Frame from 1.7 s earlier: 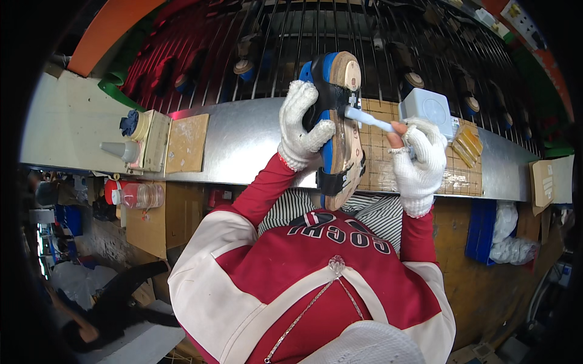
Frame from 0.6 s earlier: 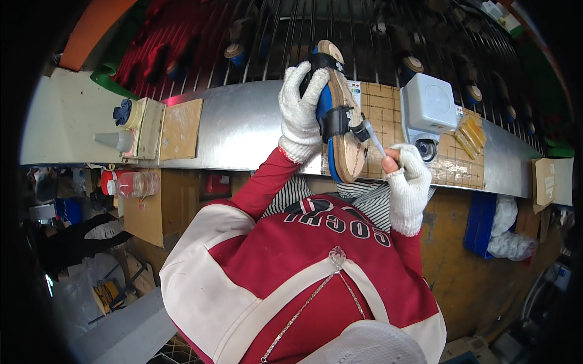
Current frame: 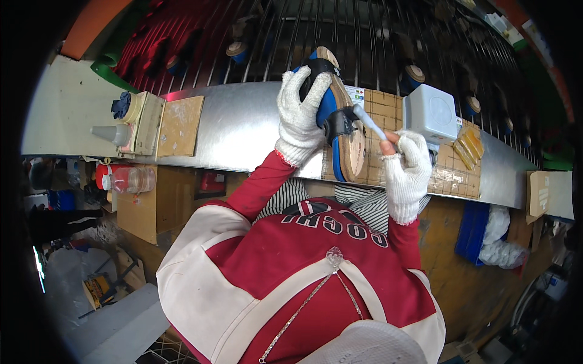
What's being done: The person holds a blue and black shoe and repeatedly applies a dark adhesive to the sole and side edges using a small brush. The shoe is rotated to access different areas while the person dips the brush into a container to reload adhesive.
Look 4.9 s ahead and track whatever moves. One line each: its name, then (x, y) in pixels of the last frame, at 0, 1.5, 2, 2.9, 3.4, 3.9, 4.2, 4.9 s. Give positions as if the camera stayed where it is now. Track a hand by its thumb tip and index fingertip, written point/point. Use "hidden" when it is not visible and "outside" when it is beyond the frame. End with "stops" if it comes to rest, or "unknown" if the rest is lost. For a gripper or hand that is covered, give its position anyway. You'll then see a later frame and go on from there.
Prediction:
blue and black sandal on a last: (337, 115) (366, 97) (380, 138) (353, 137) (365, 141) (360, 143) (357, 145) (361, 148)
small pale blue brush: (372, 124) (402, 122) (409, 112) (432, 168) (426, 152) (398, 121) (397, 105) (406, 124)
left hand: (330, 102)/(330, 76) (360, 121)/(351, 71) (375, 191)/(392, 146) (324, 102)/(357, 111) (354, 109)/(367, 116) (363, 141)/(362, 125) (357, 142)/(357, 125) (365, 133)/(367, 123)
right hand: (381, 144)/(387, 137) (405, 138)/(410, 129) (411, 125)/(415, 115) (439, 186)/(442, 184) (432, 170)/(438, 167) (407, 141)/(413, 133) (405, 125)/(411, 116) (417, 142)/(424, 135)

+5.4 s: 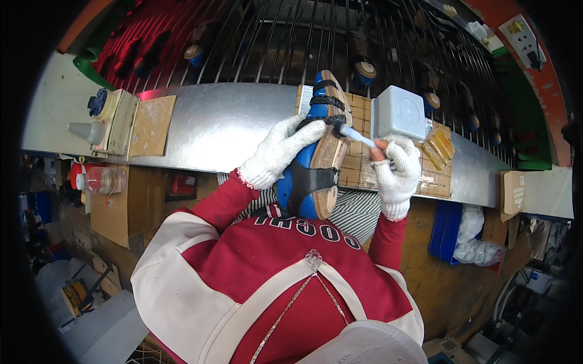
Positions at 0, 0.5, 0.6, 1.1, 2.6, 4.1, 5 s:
blue and black sandal on a last: (320, 146) (316, 139) (315, 139) (309, 135) (326, 138) (292, 124) (283, 135)
small pale blue brush: (361, 138) (352, 142) (351, 138) (347, 139) (356, 156) (338, 153) (321, 137)
left hand: (319, 124)/(325, 120) (313, 121)/(316, 114) (313, 121)/(315, 114) (308, 118)/(310, 114) (327, 118)/(327, 107) (287, 101)/(292, 97) (303, 127)/(321, 116)
right hand: (370, 152)/(375, 144) (361, 158)/(364, 153) (361, 155)/(366, 150) (358, 153)/(364, 146) (369, 169)/(373, 161) (353, 168)/(358, 159) (336, 147)/(339, 132)

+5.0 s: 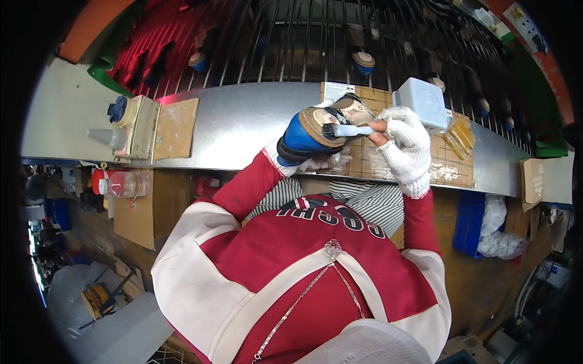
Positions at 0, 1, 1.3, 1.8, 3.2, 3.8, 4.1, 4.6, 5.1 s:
blue and black sandal on a last: (321, 129) (280, 64) (266, 37) (253, 45) stops
blue and black sandal on a last: (361, 54) (361, 54) (361, 54) (355, 44) (329, 118) (366, 123) (347, 123) (333, 121) (341, 110)
small pale blue brush: (354, 131) (366, 91) (374, 64) (367, 36) (423, 167) (397, 125) (387, 98) (376, 106) (393, 88)
left hand: (337, 122)/(351, 111) (269, 68)/(297, 73) (256, 51)/(268, 48) (297, 75)/(317, 83) (291, 96)/(294, 72) (350, 127)/(354, 115) (340, 133)/(344, 121) (335, 131)/(336, 112) (341, 115)/(337, 92)
right hand: (369, 140)/(371, 126) (370, 107)/(367, 111) (363, 75)/(370, 80) (356, 49)/(373, 51) (431, 174)/(432, 181) (401, 143)/(409, 135) (395, 119)/(402, 113) (388, 121)/(397, 114) (403, 106)/(411, 99)

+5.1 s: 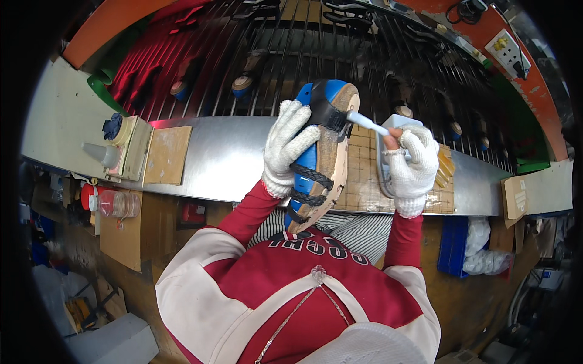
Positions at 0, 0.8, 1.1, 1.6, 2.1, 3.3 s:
blue and black sandal on a last: (322, 153) (318, 153) (318, 151) (318, 150) (313, 144) (301, 142)
small pale blue brush: (372, 126) (356, 148) (358, 141) (354, 149) (348, 165) (342, 172)
left hand: (322, 152)/(319, 131) (319, 156)/(324, 137) (316, 154)/(324, 137) (313, 150)/(322, 134) (307, 141)/(313, 124) (303, 138)/(297, 119)
right hand: (380, 142)/(388, 136) (366, 167)/(374, 162) (370, 158)/(378, 155) (368, 164)/(375, 156) (361, 177)/(368, 168) (350, 187)/(357, 181)

